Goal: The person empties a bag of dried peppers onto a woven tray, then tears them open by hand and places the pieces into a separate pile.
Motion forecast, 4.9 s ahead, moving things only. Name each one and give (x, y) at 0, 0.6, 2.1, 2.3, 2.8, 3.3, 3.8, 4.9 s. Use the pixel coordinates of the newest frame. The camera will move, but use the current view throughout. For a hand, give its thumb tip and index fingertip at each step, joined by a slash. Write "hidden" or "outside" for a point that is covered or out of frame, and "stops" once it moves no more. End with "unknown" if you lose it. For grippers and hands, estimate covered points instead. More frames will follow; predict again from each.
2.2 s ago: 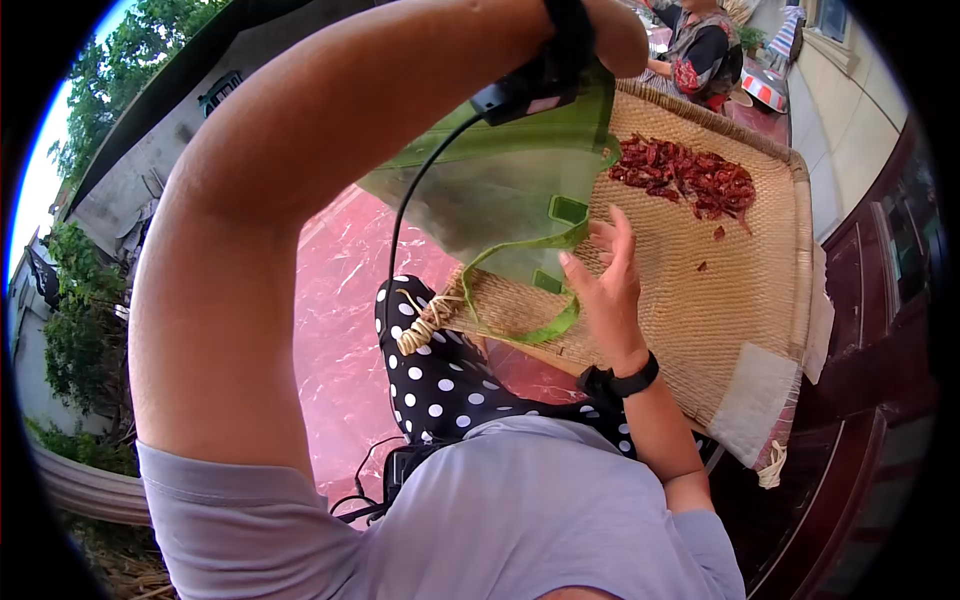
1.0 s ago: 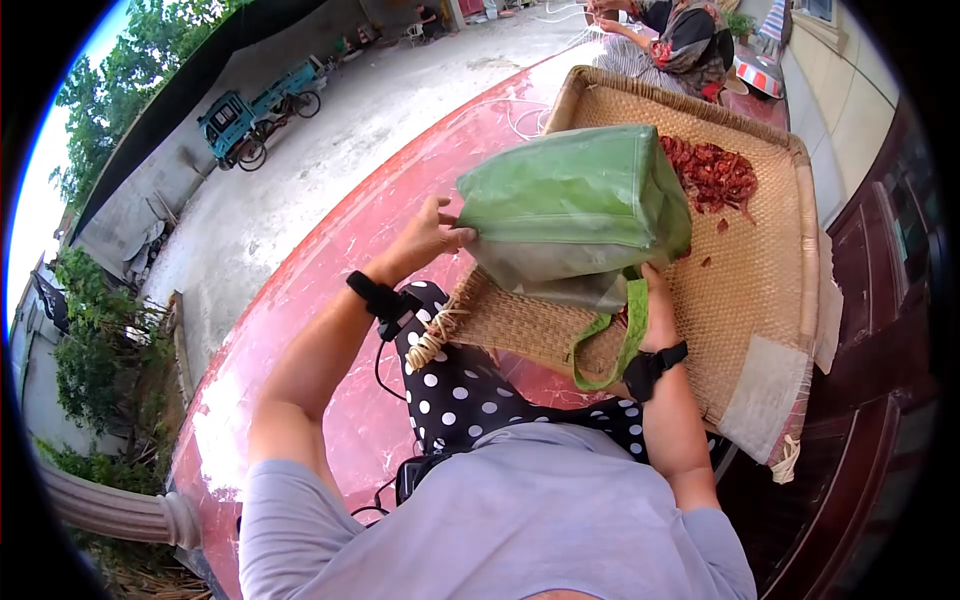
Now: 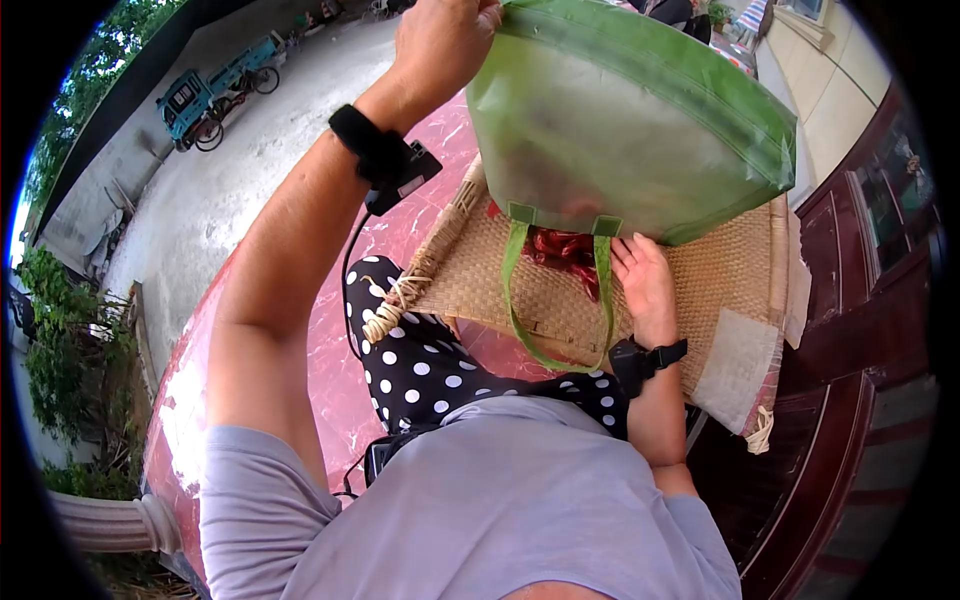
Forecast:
green translucent tote bag: (622, 127) (650, 105) (327, 154) (341, 183) (387, 231) (405, 240) (421, 246) (482, 337)
left hand: (491, 11)/(480, 14) outside (272, 225)/(279, 224) (315, 254)/(321, 252) (375, 208)/(357, 181) (395, 263)/(411, 217) (382, 265)/(385, 219) (417, 277)/(430, 274)
right hand: (638, 234)/(630, 226) (688, 232)/(684, 217) (415, 306)/(400, 258) (366, 303)/(353, 252) (352, 349)/(349, 307) (380, 368)/(361, 334) (466, 382)/(461, 351) (514, 339)/(521, 334)

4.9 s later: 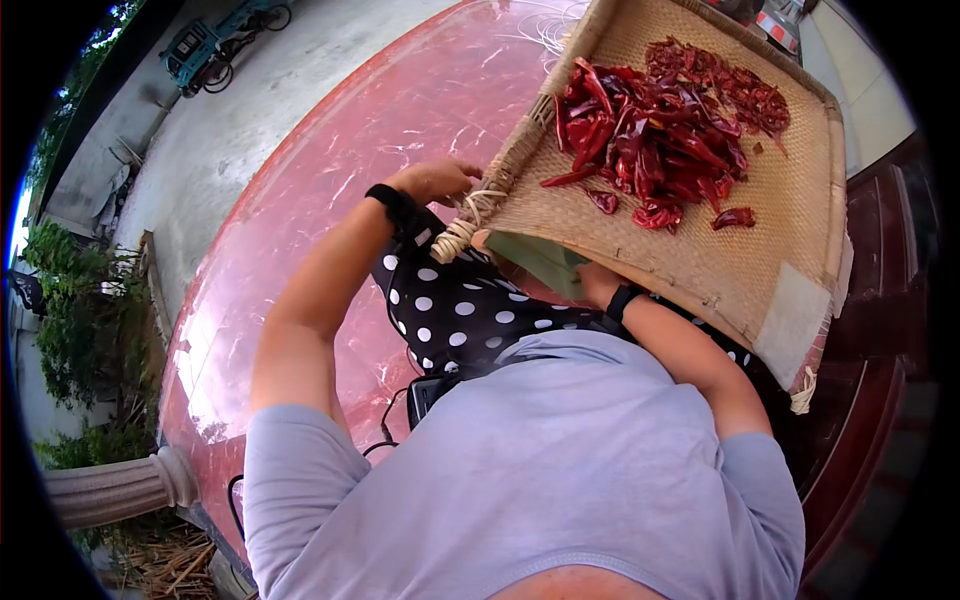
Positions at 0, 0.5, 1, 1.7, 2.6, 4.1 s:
green translucent tote bag: (537, 261) (559, 274) (587, 283) (582, 280) (586, 285) (592, 285)
left hand: (476, 190)/(489, 188) (467, 171)/(479, 147) (558, 301)/(569, 288) (544, 302)/(536, 304) (552, 296)/(543, 287) (547, 295)/(543, 289)
right hand: (572, 265)/(577, 261) (600, 304)/(600, 298) (593, 319)/(596, 316) (591, 322)/(597, 321) (601, 321)/(605, 323) (615, 286)/(619, 284)

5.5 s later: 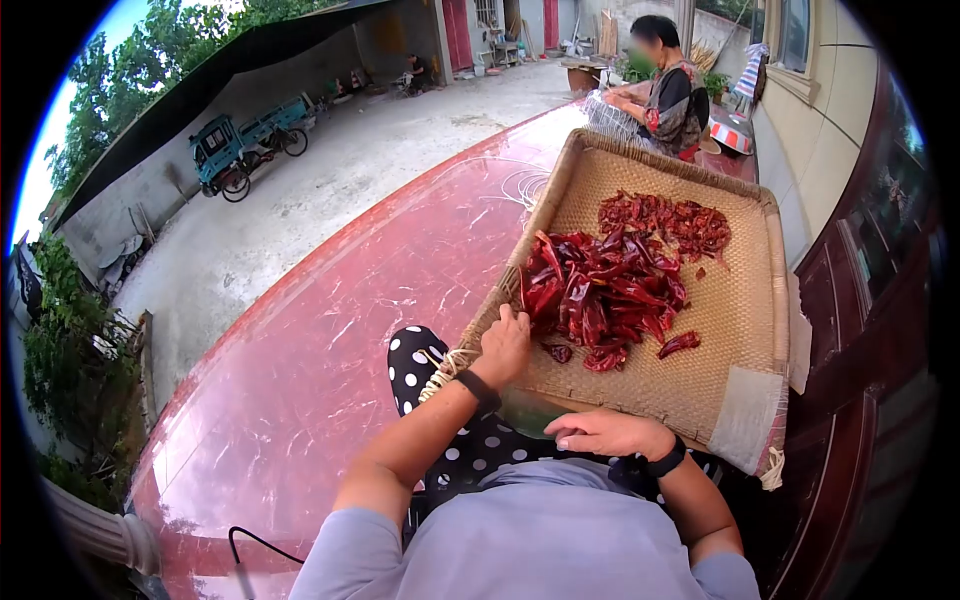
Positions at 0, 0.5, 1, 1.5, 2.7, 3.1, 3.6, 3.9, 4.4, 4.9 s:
slender dried red pepper: hidden (573, 357) (586, 396) (574, 417) hidden hidden hidden hidden hidden hidden
curved dried red pepper: (679, 343) (679, 343) (679, 343) (679, 343) (648, 360) (591, 413) hidden hidden hidden hidden
crumpled dried red pepper: (606, 358) (606, 358) (606, 358) (606, 358) (606, 358) (606, 358) (597, 362) (595, 356) (565, 402) hidden
left hand: (522, 339)/(523, 322) (550, 370)/(544, 359) (548, 384)/(554, 370) (552, 362)/(555, 345) (572, 416)/(572, 402) (570, 422)/(570, 420) (547, 432)/(545, 418) (580, 389)/(580, 367) (565, 414)/(572, 400) (561, 429)/(563, 424)
right hand: (562, 446)/(548, 434) (590, 388)/(591, 360) (605, 397)/(604, 394) (590, 420)/(591, 412) (650, 362)/(643, 354) (619, 390)/(613, 378) (611, 370)/(605, 357) (596, 378)/(602, 360) (621, 371)/(625, 350) (617, 366)/(623, 347)

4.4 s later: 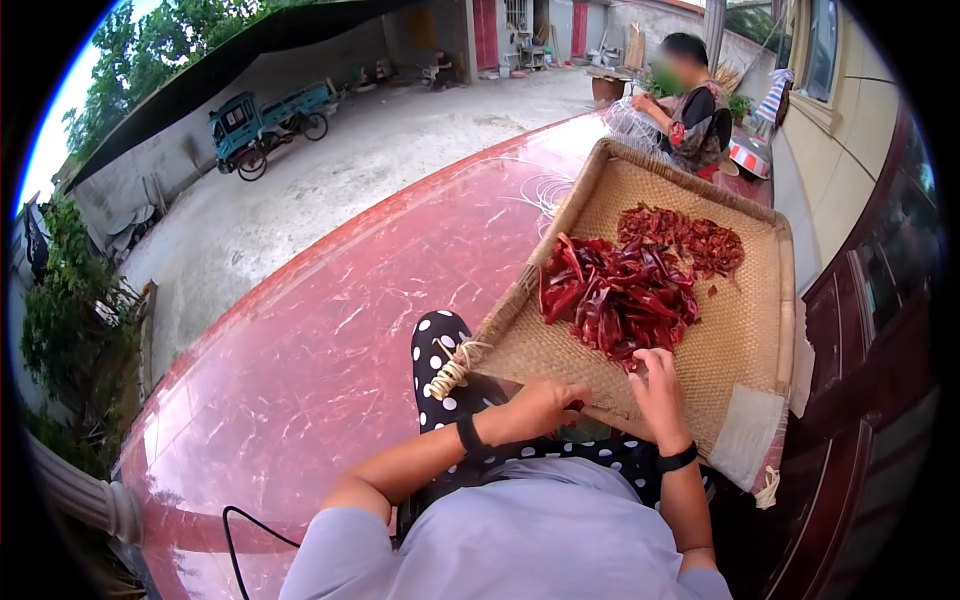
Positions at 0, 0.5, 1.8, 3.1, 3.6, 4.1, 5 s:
dark red dried pepper: hidden hidden (604, 367) (597, 377) (595, 412) hidden hidden
left hand: (575, 415)/(583, 402) (568, 430)/(570, 425) (563, 417)/(564, 408) (590, 385)/(595, 363) (567, 410)/(574, 396) (617, 354)/(623, 325) (598, 359)/(597, 327)
right hand: (632, 377)/(637, 357) (627, 373)/(635, 354) (630, 383)/(627, 379) (615, 385)/(616, 376) (596, 420)/(598, 415) (600, 417)/(600, 412) (616, 402)/(622, 389)

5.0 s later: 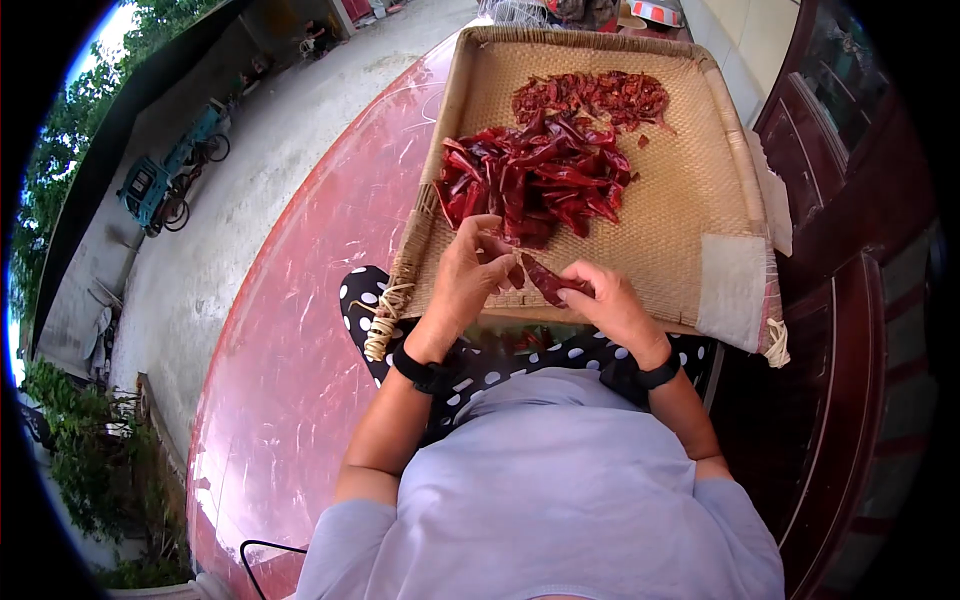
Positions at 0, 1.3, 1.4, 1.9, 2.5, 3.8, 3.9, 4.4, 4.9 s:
small dried red pepper: hidden (549, 265) (560, 275) (530, 329) hidden hidden hidden hidden hidden
stubby dried red pepper: hidden hidden hidden hidden hidden (536, 299) (538, 302) (525, 309) (532, 332)
left hand: (514, 259)/(503, 223) (531, 287)/(541, 275) (537, 299)/(548, 291) (461, 237)/(461, 234) (509, 283)/(511, 279) (537, 299)/(535, 292) (537, 307)/(536, 296) (524, 287)/(517, 254) (524, 266)/(523, 237)
right hand: (559, 298)/(562, 281) (555, 279)/(556, 242) (556, 282)/(554, 259) (538, 334)/(532, 317) (551, 279)/(553, 251) (551, 290)/(548, 277) (554, 294)/(551, 285) (552, 313)/(555, 305) (555, 318)/(555, 311)

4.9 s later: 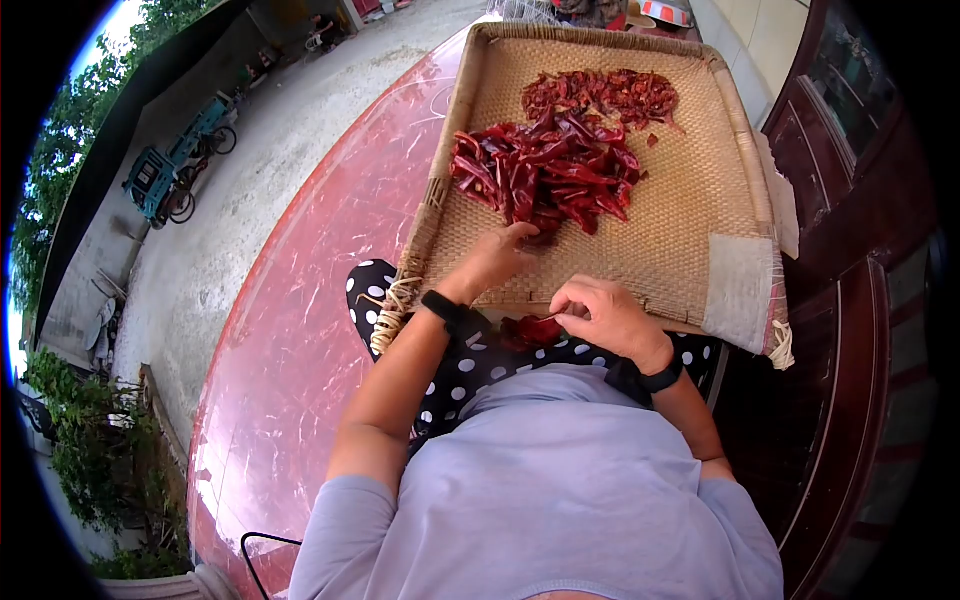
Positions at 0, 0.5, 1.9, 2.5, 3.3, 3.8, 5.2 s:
glossy dried red pepper: (537, 237) (568, 274) hidden hidden hidden hidden hidden
long dried red pepper: hidden (552, 238) (568, 286) hidden hidden hidden hidden
wide dark dried pepper: hidden (530, 206) (530, 206) (541, 234) hidden hidden hidden
small dark dried pepper: hidden hidden hidden hidden (539, 249) (547, 268) hidden
left hand: (533, 262)/(532, 233) (546, 278)/(548, 272) (531, 249)/(530, 240) (518, 234)/(520, 220) (523, 265)/(536, 259) (552, 266)/(550, 254) (516, 319)/(518, 309)
right hand: (563, 315)/(563, 308) (580, 284)/(582, 256) (572, 297)/(571, 283) (581, 282)/(586, 249) (558, 329)/(555, 317) (573, 292)/(580, 252) (580, 269)/(584, 249)

